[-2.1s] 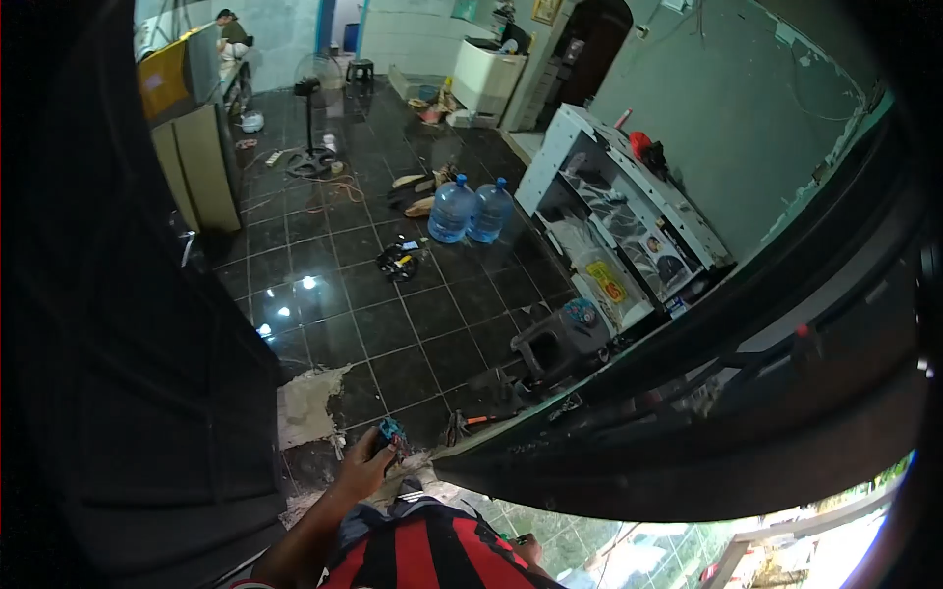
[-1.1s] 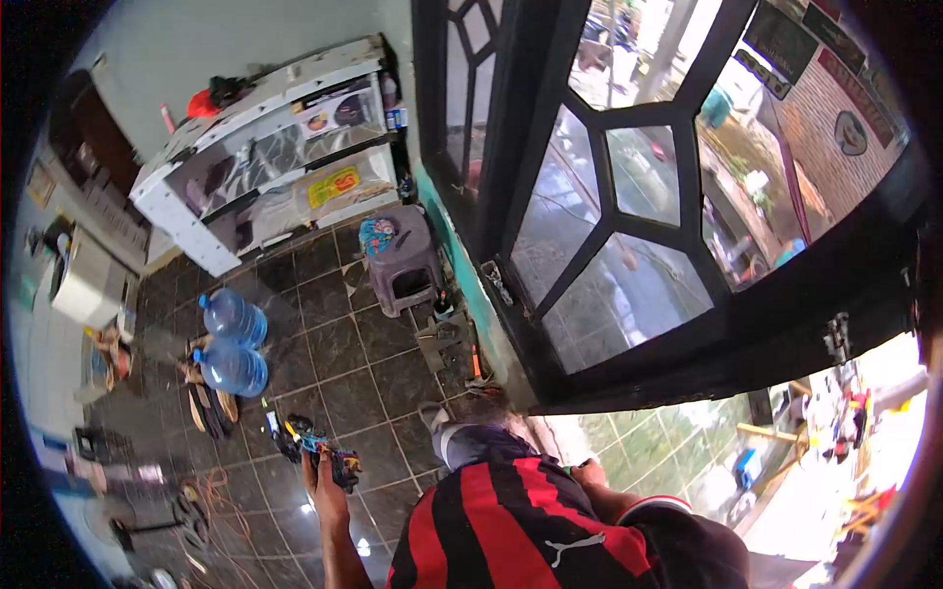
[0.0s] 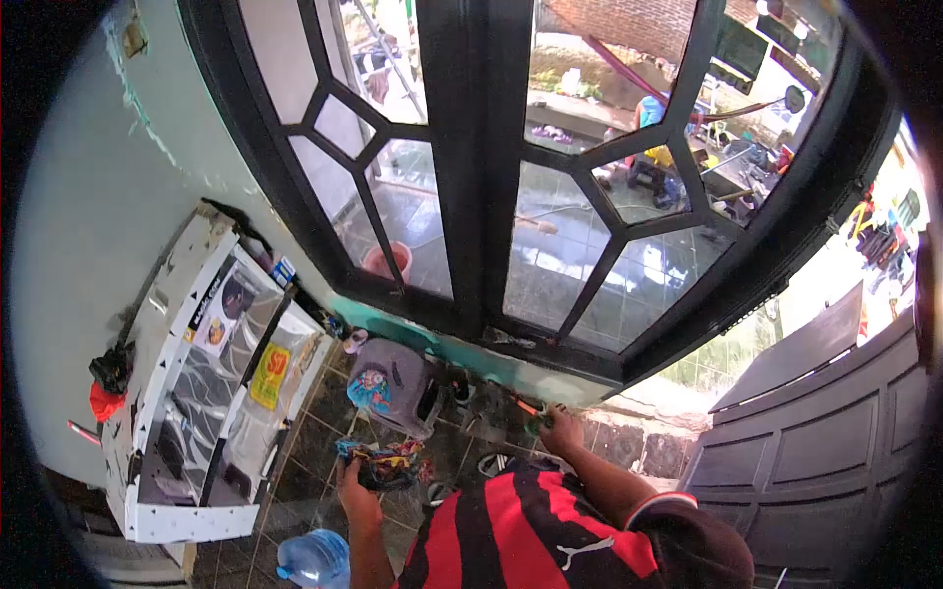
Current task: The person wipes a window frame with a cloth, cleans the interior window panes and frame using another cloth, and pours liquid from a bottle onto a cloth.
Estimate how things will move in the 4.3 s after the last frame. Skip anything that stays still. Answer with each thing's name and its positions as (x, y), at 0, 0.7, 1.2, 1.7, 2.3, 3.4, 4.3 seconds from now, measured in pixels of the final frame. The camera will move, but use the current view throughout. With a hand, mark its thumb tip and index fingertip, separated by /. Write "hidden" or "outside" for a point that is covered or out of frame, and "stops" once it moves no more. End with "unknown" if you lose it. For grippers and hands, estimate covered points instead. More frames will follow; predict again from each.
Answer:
green glass bottle: (542, 421) (460, 438) (386, 354) hidden hidden (302, 349) hidden
colorful yellow and blue patterned cloth: (368, 455) (348, 413) (340, 446) (350, 465) (345, 444) (249, 396) (230, 356)
dark cloth with a colorful end: (387, 473) (352, 436) (349, 464) (354, 482) (351, 461) (257, 405) (238, 292)
left hand: (351, 459)/(348, 446) (339, 421)/(336, 404) (332, 458)/(333, 449) (336, 481)/(341, 472) (336, 461)/(343, 462) (250, 412)/(253, 387) (211, 356)/(213, 348)
right hand: (540, 426)/(549, 415) (479, 438)/(491, 428) (399, 364)/(400, 354) (392, 362)/(389, 353) (392, 362)/(390, 350) (249, 392)/(254, 380) (246, 289)/(241, 265)

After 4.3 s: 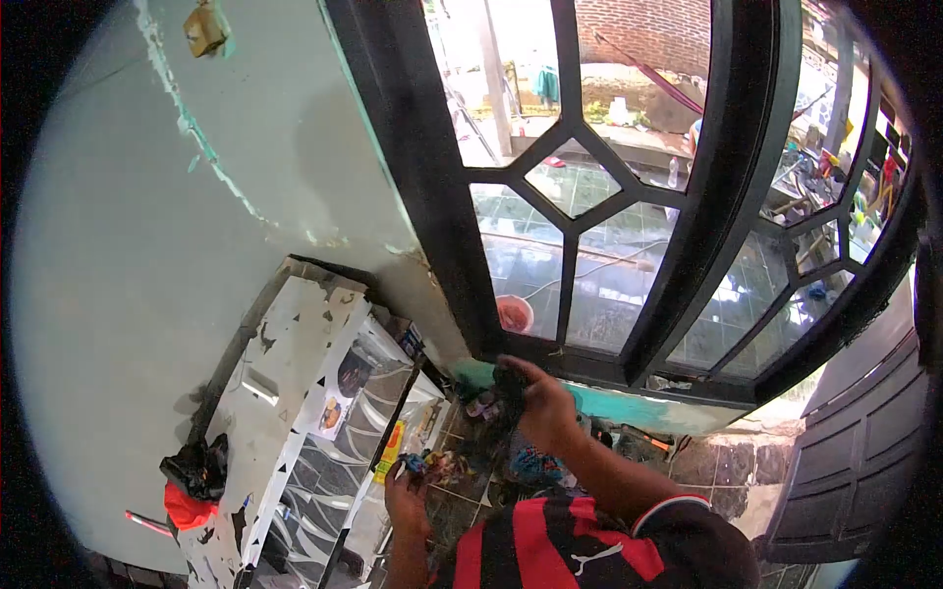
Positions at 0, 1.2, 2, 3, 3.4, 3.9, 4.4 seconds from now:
colorful yellow and blue patterned cloth: (435, 467) (388, 388) (402, 395) (414, 392) (423, 387) (427, 381) hidden
dark cloth with a colorful end: (505, 398) (577, 252) (581, 264) (584, 247) (584, 245) (578, 169) (533, 210)
left hand: (407, 472)/(400, 459) (378, 382)/(376, 373) (399, 401)/(397, 388) (405, 385)/(401, 379) (414, 388)/(417, 384) (430, 374)/(431, 367) (437, 344)/(435, 336)
right hand: (522, 392)/(501, 360) (583, 245)/(593, 237) (584, 259)/(590, 252) (577, 250)/(585, 244) (578, 247)/(586, 237) (575, 171)/(584, 163) (569, 156)/(575, 148)

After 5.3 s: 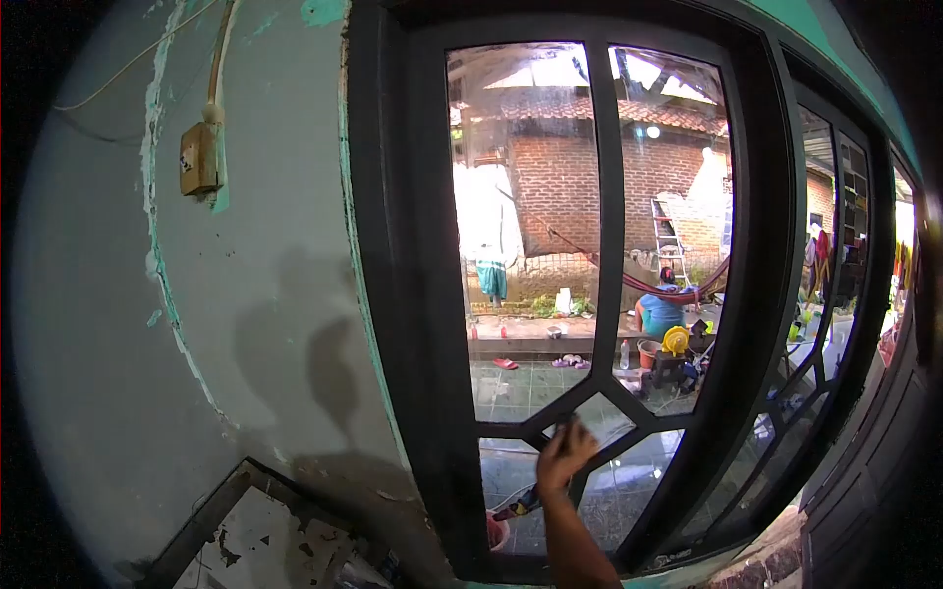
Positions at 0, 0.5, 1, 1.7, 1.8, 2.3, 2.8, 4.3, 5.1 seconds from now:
colorful yellow and blue patterned cloth: hidden hidden (361, 421) (386, 347) stops
dark cloth with a colorful end: (536, 483) (548, 446) (570, 390) (581, 225) (606, 192) (577, 236) (552, 271) (601, 223) (542, 208)
left hand: (441, 586)/(424, 570) (435, 581)/(416, 561) (387, 415)/(386, 382) (423, 338)/(427, 303) stops
right hand: (563, 430)/(567, 422) (548, 454)/(551, 439) (571, 301)/(563, 282) (558, 123)/(529, 102) (575, 67)/(553, 55) (534, 59)/(525, 46) (468, 156)/(458, 149) (576, 112)/(566, 103) (520, 57)/(509, 49)

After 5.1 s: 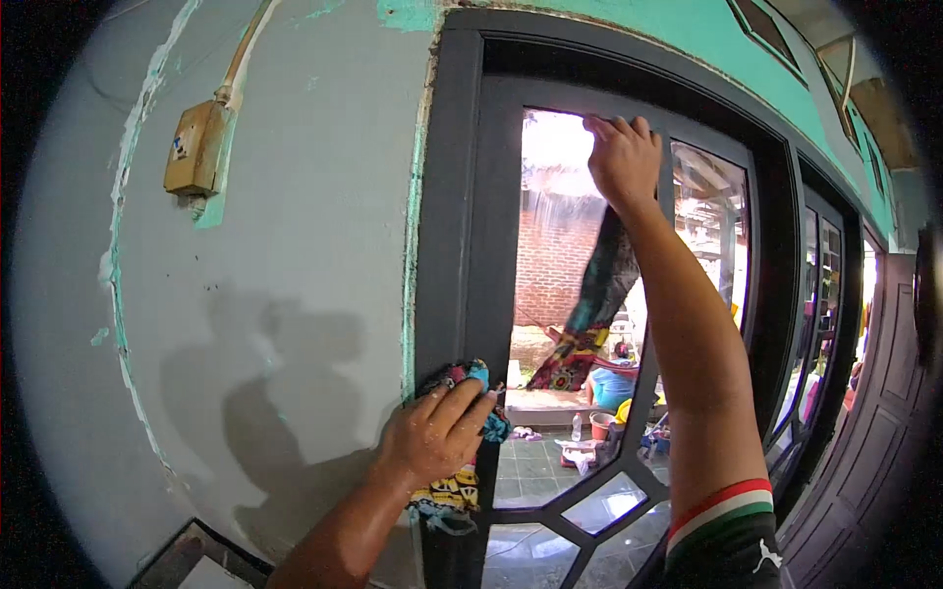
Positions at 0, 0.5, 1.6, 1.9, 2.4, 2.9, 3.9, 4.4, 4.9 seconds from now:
colorful yellow and blue patterned cloth: (457, 448) (455, 449) (452, 451) (450, 456) (450, 454) (433, 493) outside stops
dark cloth with a colorful end: (597, 294) (586, 282) (583, 316) (550, 529) (532, 330) (519, 569) outside outside hidden
left hand: (470, 430)/(484, 397) (473, 430)/(489, 394) (473, 428)/(484, 395) (473, 428)/(485, 393) (464, 432)/(479, 394) (431, 443)/(463, 415) outside outside outside
right hand: (604, 136)/(592, 124) (562, 129)/(555, 123) (541, 166)/(528, 154) (524, 476)/(510, 463) (533, 195)/(528, 170) (519, 521)/(511, 505) outside outside unknown

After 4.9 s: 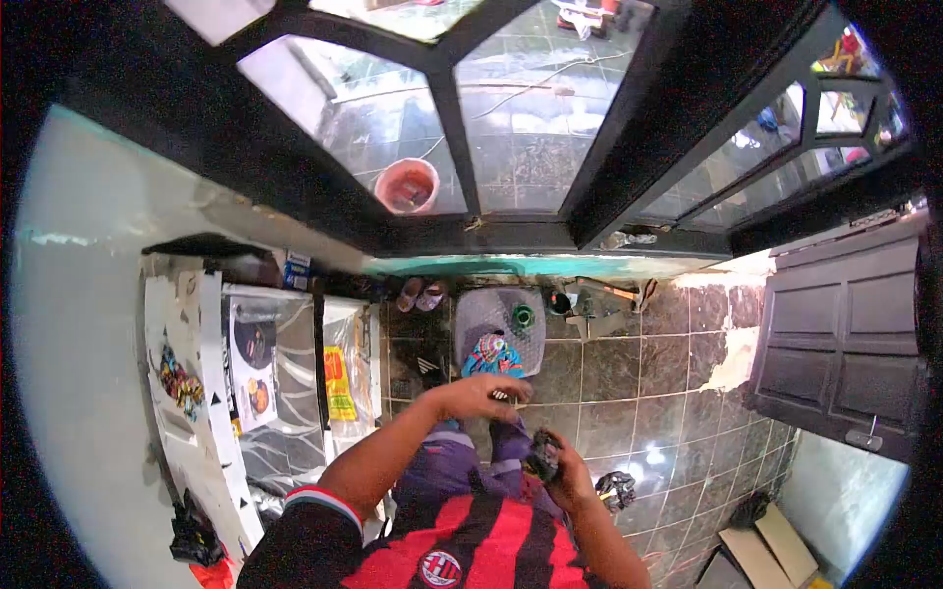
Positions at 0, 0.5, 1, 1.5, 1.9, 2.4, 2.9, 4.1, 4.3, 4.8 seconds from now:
green glass bottle: (522, 317) (523, 317) (501, 338) (206, 349) (143, 324) (153, 320) stops
dark cloth with a colorful end: (544, 454) (564, 465) (579, 473) (525, 413) (353, 328) (298, 273) (224, 312) (432, 409) (470, 407) (453, 446)
left hand: (512, 417)/(526, 393) (528, 335)/(516, 302) (509, 353)/(497, 323) (241, 343)/(213, 333) (161, 320)/(149, 319) (171, 321)/(151, 325) (210, 343)/(206, 295) (427, 401)/(444, 398) (439, 411)/(449, 412) (425, 464)/(436, 444)
right hand: (548, 449)/(539, 430) (540, 526)/(551, 508) (579, 477)/(582, 461) (535, 398)/(527, 381) (364, 347)/(355, 294) (303, 277)/(296, 251) (206, 267)/(229, 263) (445, 401)/(435, 378) (494, 397)/(495, 383) (458, 451)/(462, 411)

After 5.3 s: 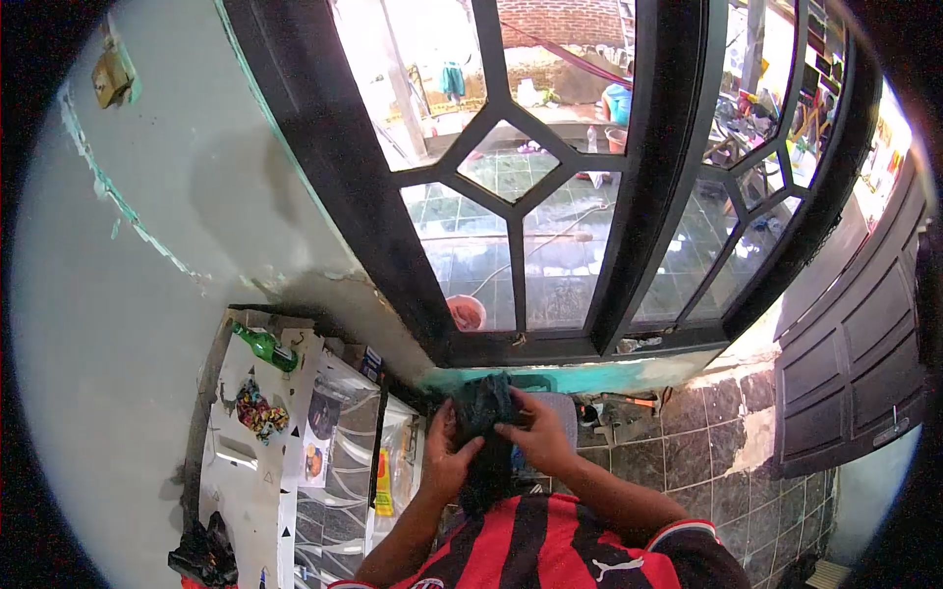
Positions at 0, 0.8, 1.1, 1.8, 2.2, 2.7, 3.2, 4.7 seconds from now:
green glass bottle: (267, 346) (267, 346) (267, 346) (267, 346) (267, 346) (267, 346) (267, 346) (460, 328)
dark cloth with a colorful end: (483, 424) (541, 387) (508, 418) (546, 356) (544, 214) (532, 165) (499, 167) (547, 312)
left hand: (480, 440)/(453, 401) (515, 437)/(489, 407) (492, 418)/(492, 406) (448, 438)/(433, 422) (352, 401)/(336, 388) (280, 374)/(263, 378) (291, 362)/(268, 366) (486, 373)/(465, 338)
right hand: (493, 436)/(506, 388) (541, 387)/(545, 379) (531, 395)/(518, 401) (558, 334)/(552, 327) (545, 211)/(556, 206) (527, 171)/(534, 152) (500, 182)/(491, 163) (562, 315)/(552, 300)

